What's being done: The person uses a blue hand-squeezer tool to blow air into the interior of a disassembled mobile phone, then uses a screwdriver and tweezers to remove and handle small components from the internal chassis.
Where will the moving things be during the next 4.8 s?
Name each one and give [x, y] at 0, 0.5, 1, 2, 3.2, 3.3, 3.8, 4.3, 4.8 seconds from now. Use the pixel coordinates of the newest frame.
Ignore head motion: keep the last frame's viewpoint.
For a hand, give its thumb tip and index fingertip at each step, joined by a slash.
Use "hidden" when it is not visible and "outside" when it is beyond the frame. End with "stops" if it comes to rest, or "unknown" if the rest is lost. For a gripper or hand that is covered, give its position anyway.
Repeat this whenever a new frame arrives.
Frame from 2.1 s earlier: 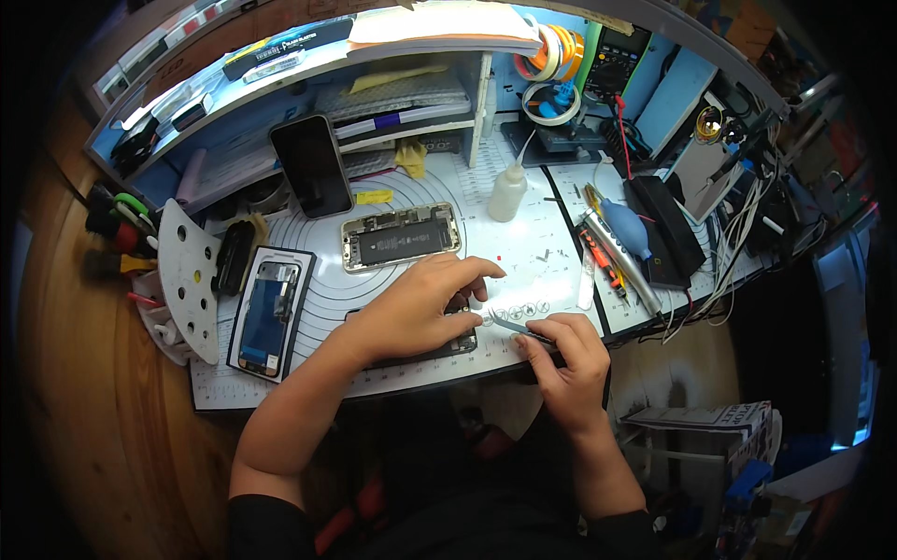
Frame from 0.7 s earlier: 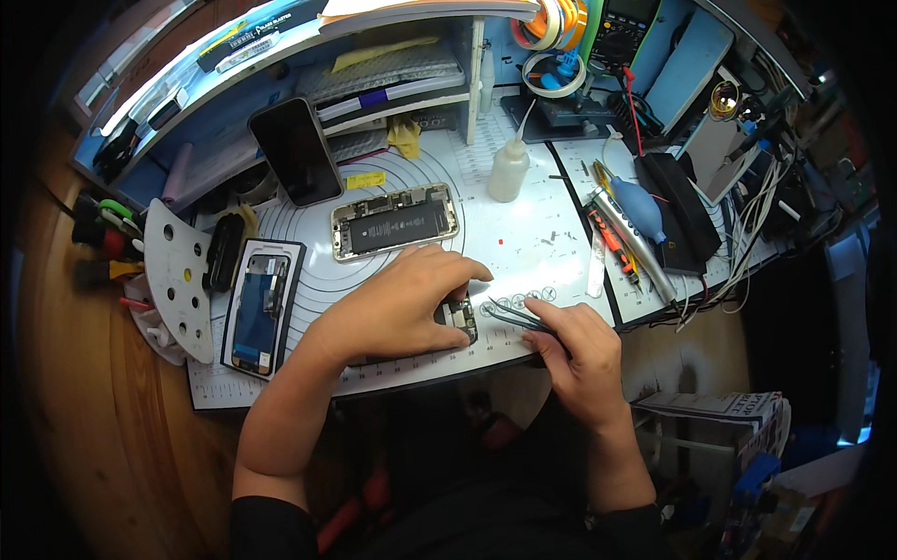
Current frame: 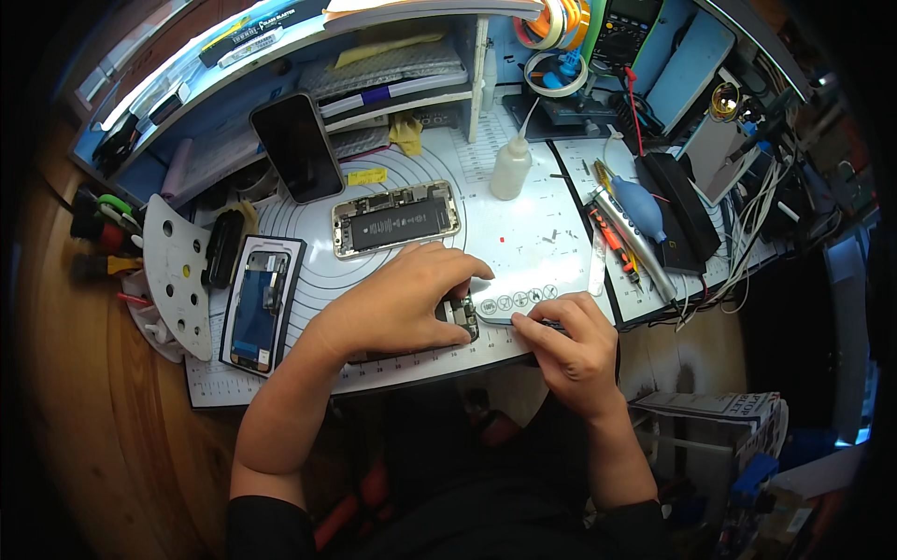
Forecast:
curved blue-grey tweezers: [521, 323] [529, 316] [536, 308] [523, 315] [548, 340] [697, 400] [521, 340] stops
left hand: [463, 341]/[485, 281] [461, 339]/[486, 278] [464, 339]/[481, 281] [454, 302]/[470, 281] [448, 299]/[464, 281] [449, 299]/[466, 279] [445, 304]/[468, 280] [453, 305]/[470, 281] [454, 305]/[471, 280]

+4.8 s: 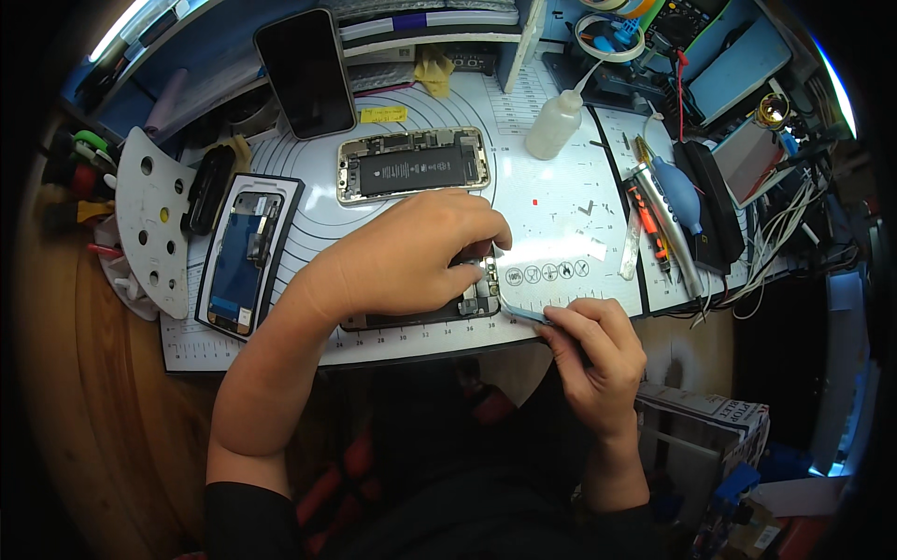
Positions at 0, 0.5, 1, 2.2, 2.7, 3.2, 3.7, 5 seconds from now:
curved blue-grey tweezers: [541, 318] [548, 316] [586, 290] [542, 359] [535, 349] [551, 316] [561, 291] [566, 286]
left hand: [473, 271]/[496, 244] [477, 272]/[496, 247] [461, 270]/[483, 244] [454, 333]/[493, 262] [449, 338]/[495, 263] [455, 336]/[495, 280] [454, 334]/[498, 269] [453, 340]/[477, 282]
right hand: [549, 328]/[556, 307] [551, 330]/[559, 310] [580, 303]/[587, 283] [524, 359]/[535, 335] [523, 362]/[527, 343] [560, 327]/[557, 305] [570, 297]/[571, 282] [541, 147]/[575, 99]

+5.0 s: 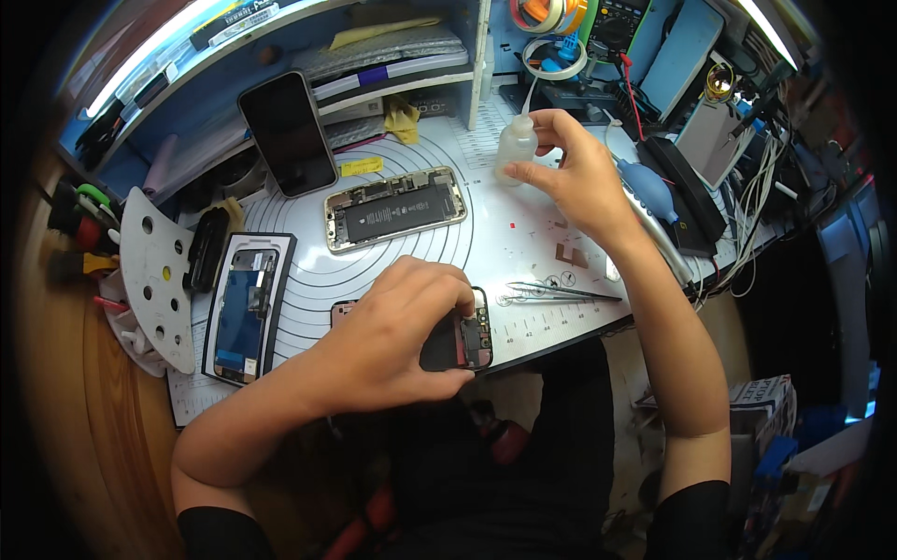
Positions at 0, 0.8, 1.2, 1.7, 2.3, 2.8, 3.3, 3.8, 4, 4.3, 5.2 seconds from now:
translucent squeeze bottle with nozzle: [516, 151] [597, 266] [595, 267] [593, 267] [592, 270] [589, 274] [590, 274] [595, 270] [614, 239] [560, 165] [531, 166]
right hand: [505, 175]/[528, 123] [605, 280]/[587, 262] [596, 277]/[588, 267] [601, 280]/[583, 264] [597, 279]/[582, 268] [591, 285]/[578, 276] [587, 286]/[578, 279] [594, 282]/[593, 263] [604, 260]/[619, 220] [549, 188]/[568, 141] [558, 301]/[564, 277]

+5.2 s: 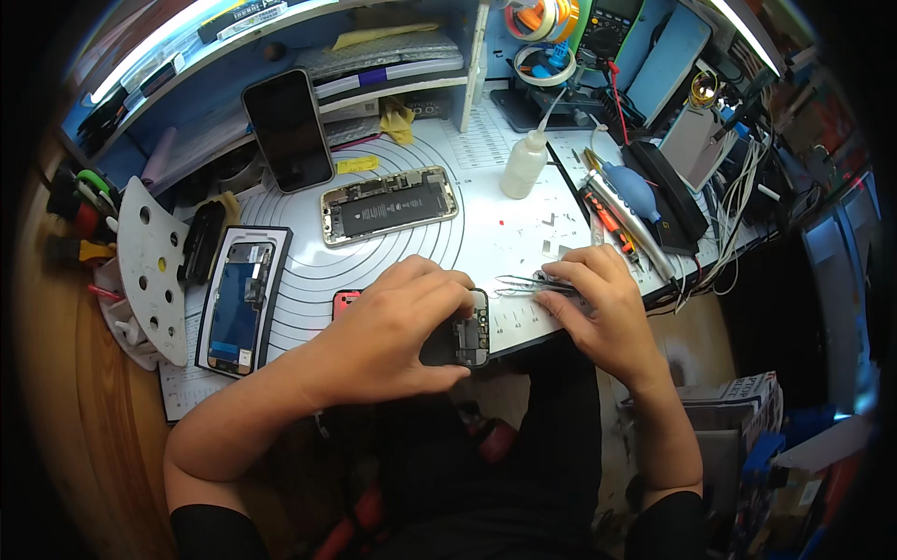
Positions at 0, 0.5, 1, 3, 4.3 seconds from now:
curved blue-grey tweezers: [549, 286] [541, 350] [532, 350] [531, 316] [668, 272]
right hand: [546, 295]/[553, 272] [532, 362]/[543, 341] [526, 368]/[535, 345] [548, 322]/[536, 310] [667, 290]/[663, 273]

